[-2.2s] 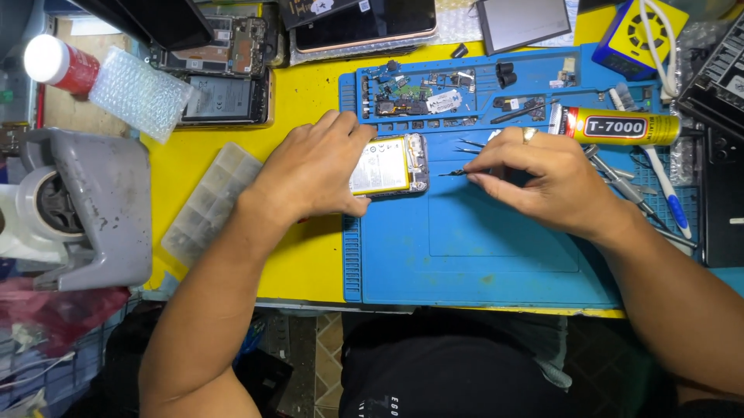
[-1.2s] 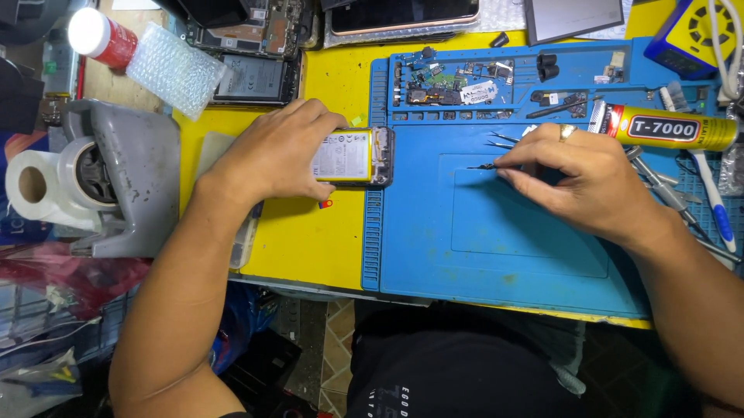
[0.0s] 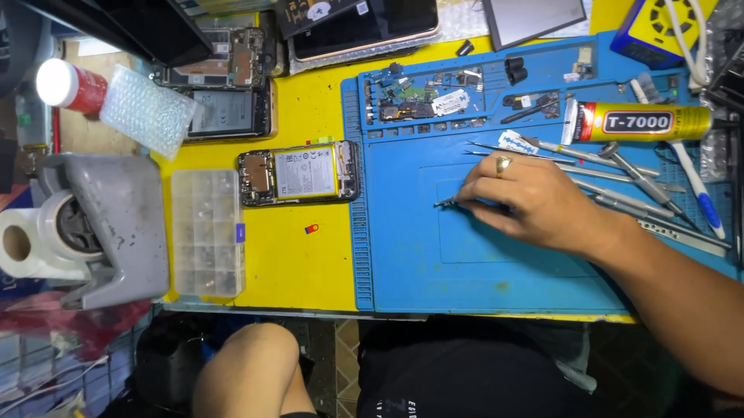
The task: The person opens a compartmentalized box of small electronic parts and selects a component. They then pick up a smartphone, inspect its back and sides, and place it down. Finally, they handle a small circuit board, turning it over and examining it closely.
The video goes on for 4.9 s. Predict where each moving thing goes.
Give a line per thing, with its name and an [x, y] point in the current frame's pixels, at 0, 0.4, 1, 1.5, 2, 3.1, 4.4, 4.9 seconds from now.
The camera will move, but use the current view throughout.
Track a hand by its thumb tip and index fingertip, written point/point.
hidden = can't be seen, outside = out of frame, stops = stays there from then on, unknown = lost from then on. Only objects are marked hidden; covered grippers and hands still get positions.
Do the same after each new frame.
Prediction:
small narrow circuit board: [446, 203] [444, 204] [464, 181] [465, 173] [465, 172] [480, 165] stops
right hand: [467, 205]/[465, 204] [465, 215]/[459, 202] [473, 183]/[476, 178] [482, 174]/[486, 170] [477, 183]/[480, 171] [487, 167]/[488, 148] [494, 189]/[504, 161] [493, 190]/[502, 162]

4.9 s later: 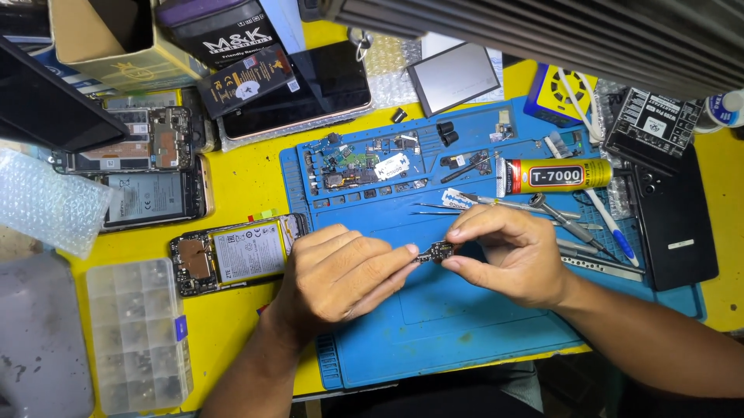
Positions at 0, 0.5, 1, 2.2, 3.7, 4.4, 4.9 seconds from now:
small narrow circuit board: [435, 252] [434, 258] [435, 255] [439, 258] [439, 261] [408, 275] [406, 301]
left hand: [414, 262]/[422, 255] [413, 267]/[423, 261] [419, 264]/[413, 258] [421, 269]/[414, 263] [426, 272]/[414, 264] [288, 248]/[282, 214] [258, 305]/[257, 237]
right hand: [448, 264]/[453, 237] [448, 269]/[454, 253] [449, 272]/[457, 250] [452, 274]/[457, 247] [455, 270]/[452, 250] [423, 269]/[420, 267] [420, 286]/[417, 283]

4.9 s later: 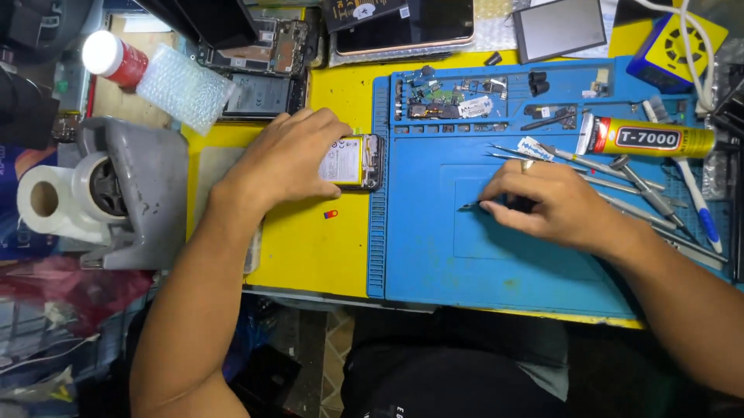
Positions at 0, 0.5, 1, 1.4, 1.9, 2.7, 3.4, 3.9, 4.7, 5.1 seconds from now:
small narrow circuit board: [471, 207] [471, 206] [472, 207] [473, 206] [463, 181] [366, 156] [348, 129] stops
left hand: [334, 196]/[346, 138] [330, 196]/[341, 127] [336, 197]/[350, 137] [338, 197]/[353, 140] [346, 73]/[347, 75] [293, 65]/[293, 67] [341, 203]/[349, 131] [331, 199]/[335, 139] [349, 180]/[311, 130] [347, 179]/[307, 110]
right hand: [483, 206]/[481, 202] [487, 209]/[478, 197] [489, 216]/[478, 201] [488, 216]/[479, 201] [489, 187]/[483, 178] [399, 167]/[380, 165] [490, 146]/[480, 149] [501, 149]/[487, 145] [497, 146]/[487, 149] [576, 89]/[567, 85]

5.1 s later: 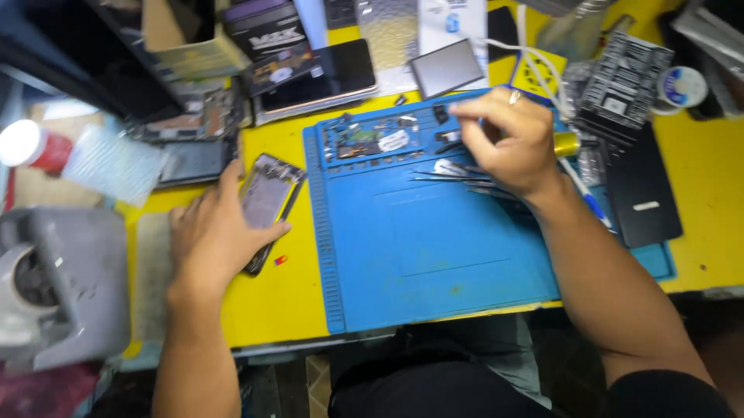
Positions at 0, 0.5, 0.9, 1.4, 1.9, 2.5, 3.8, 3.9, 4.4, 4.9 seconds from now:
black smartphone body: [641, 188] [641, 188] [641, 188] [641, 188] [641, 188] [641, 170] [419, 262] stops
black phone back cover: [641, 188] [641, 188] [641, 188] [641, 188] [641, 188] [641, 170] [417, 233] [432, 223] [441, 194] [439, 195]
black board with white markings: [622, 84] [622, 84] [622, 84] [622, 84] [632, 51] [636, 60] stops
left hand: [288, 224]/[239, 167] [417, 183]/[418, 172] [411, 189]/[411, 179] [405, 182]/[406, 177] [408, 186]/[409, 182] [433, 205]/[431, 203] [396, 196]/[409, 195] [400, 211]/[411, 204] [401, 187]/[404, 187] [411, 181]/[414, 184]
right hand: [462, 117]/[453, 115] [421, 187]/[414, 179] [418, 191]/[414, 187] [546, 120]/[541, 118] [644, 107]/[638, 90] [615, 205]/[676, 167] [449, 246]/[430, 235] [456, 229]/[444, 222] [489, 200]/[501, 162] [504, 225]/[528, 181]

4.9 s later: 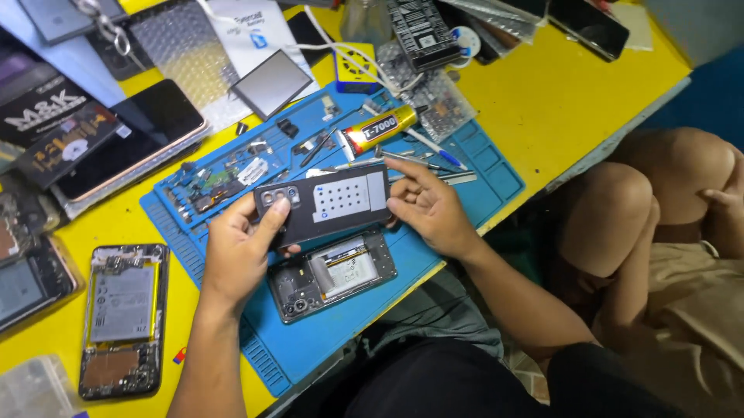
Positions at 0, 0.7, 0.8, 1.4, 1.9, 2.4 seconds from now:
black phone back cover: [323, 203] [308, 208] [314, 204] [254, 216] [283, 250] [276, 239]
left hand: [285, 202]/[291, 204] [315, 192]/[311, 204] [324, 191]/[318, 200] [224, 198]/[214, 185] [259, 238]/[262, 236] [244, 230]/[243, 234]
right hand: [389, 204]/[390, 157] [399, 216]/[390, 172] [403, 216]/[394, 170] [321, 195]/[304, 188] [318, 204]/[303, 211] [322, 188]/[304, 183]

